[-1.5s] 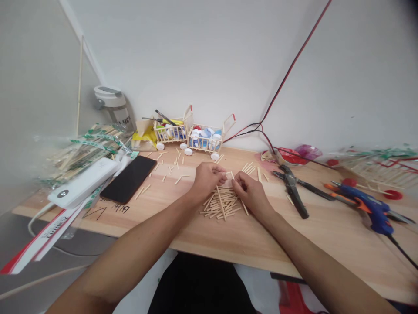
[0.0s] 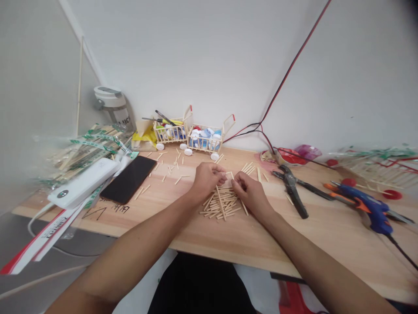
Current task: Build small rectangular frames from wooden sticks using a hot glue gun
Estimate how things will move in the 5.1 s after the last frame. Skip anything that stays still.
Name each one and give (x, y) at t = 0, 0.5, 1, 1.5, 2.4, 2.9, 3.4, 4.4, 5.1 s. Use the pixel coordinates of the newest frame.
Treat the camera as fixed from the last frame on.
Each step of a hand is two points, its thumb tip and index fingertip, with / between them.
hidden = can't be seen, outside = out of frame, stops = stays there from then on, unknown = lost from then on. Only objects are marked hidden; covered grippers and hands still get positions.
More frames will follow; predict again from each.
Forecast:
right hand: (233, 182)/(237, 188) (233, 182)/(237, 188) (233, 182)/(237, 188) (233, 182)/(237, 188) (239, 175)/(234, 186) (235, 176)/(232, 187) (235, 178)/(231, 187) stops

